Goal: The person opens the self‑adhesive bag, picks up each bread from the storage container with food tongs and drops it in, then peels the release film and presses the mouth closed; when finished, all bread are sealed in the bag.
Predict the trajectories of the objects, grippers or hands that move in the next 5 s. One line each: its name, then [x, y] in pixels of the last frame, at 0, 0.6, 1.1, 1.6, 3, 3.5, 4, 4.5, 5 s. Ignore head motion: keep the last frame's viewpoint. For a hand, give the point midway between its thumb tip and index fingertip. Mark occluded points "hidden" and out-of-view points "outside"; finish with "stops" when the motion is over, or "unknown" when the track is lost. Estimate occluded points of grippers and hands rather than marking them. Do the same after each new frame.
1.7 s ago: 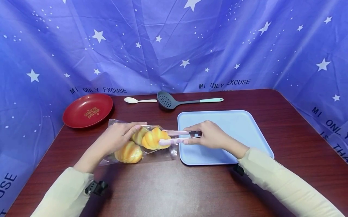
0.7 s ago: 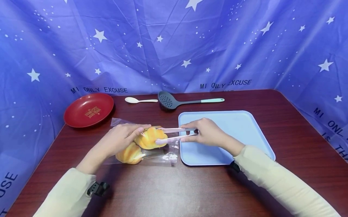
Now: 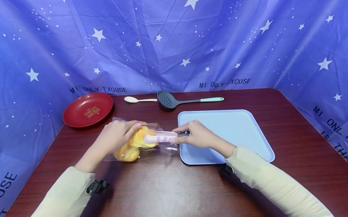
pink-tipped food tongs: [166, 136] [162, 136] [159, 136] [159, 136] [157, 143] [163, 141] [184, 132] [212, 117] [245, 105]
orange-striped croissant: [144, 137] [140, 134] [138, 135] [138, 135] [131, 144] [129, 145] [131, 143] stops
right hand: [174, 138] [170, 139] [167, 138] [165, 138] [164, 146] [169, 143] [191, 133] [217, 120] [251, 108]

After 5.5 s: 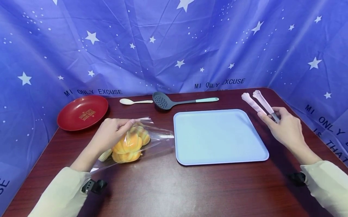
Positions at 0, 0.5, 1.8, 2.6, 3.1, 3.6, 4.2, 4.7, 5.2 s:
pink-tipped food tongs: [264, 110] [273, 120] [273, 132] stops
left hand: [137, 124] [138, 123] [138, 124] [139, 123] [141, 124] [141, 123] [141, 123] [143, 124] [149, 127]
right hand: [271, 111] [282, 120] [229, 131] [163, 156] [157, 153] [159, 148] [164, 142] [159, 151] [161, 156]

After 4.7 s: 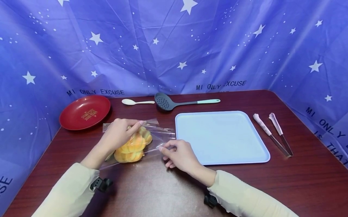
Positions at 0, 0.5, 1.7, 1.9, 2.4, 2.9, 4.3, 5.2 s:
clear plastic bag of bread: [136, 143] [137, 145] [142, 145] [142, 145] [140, 141] [144, 127] [149, 113] [147, 115]
orange-striped croissant: [132, 144] [132, 146] [141, 147] [141, 147] [138, 143] [146, 135] [158, 117] [156, 121]
left hand: [145, 124] [152, 127] [160, 128] [158, 128] [150, 117] [139, 97] [123, 102] [122, 107]
right hand: [162, 151] [163, 156] [168, 160] [168, 160] [169, 151] [176, 125] [175, 93] [169, 98]

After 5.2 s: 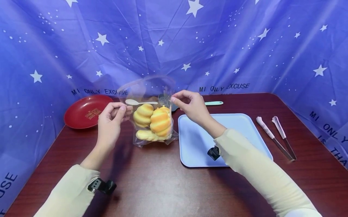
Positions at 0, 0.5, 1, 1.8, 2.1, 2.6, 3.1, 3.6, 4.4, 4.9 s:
clear plastic bag of bread: [152, 116] [150, 113] [152, 121] [153, 121] [153, 122] [152, 122] [152, 124] stops
orange-striped croissant: [160, 122] [156, 120] [160, 128] [158, 131] [158, 130] [158, 131] stops
left hand: [127, 107] [119, 104] [123, 111] [128, 103] stops
right hand: [173, 99] [177, 99] [181, 108] [180, 111] [180, 111] [179, 102] [142, 99] [119, 98] [126, 98] [124, 98]

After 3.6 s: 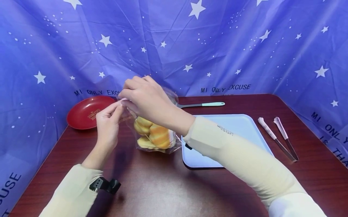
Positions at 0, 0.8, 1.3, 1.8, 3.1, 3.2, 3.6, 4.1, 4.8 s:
thin clear release film strip: hidden hidden hidden hidden [131, 90] [136, 90] [142, 84] [153, 83] [182, 61]
left hand: [127, 102] [129, 101] [129, 102] [131, 103] [129, 101] [127, 101] [125, 100] [125, 100] [120, 98]
right hand: [122, 99] [129, 99] [128, 99] [123, 98] [132, 83] [136, 79] [144, 69] [163, 60] [200, 27]

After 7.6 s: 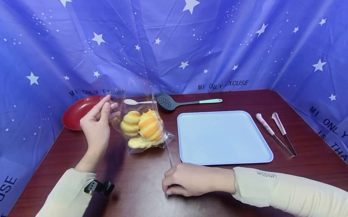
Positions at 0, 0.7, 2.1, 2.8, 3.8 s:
thin clear release film strip: [170, 159] [178, 176] stops
right hand: [170, 197] [175, 177] [169, 90] [172, 92] [170, 94]

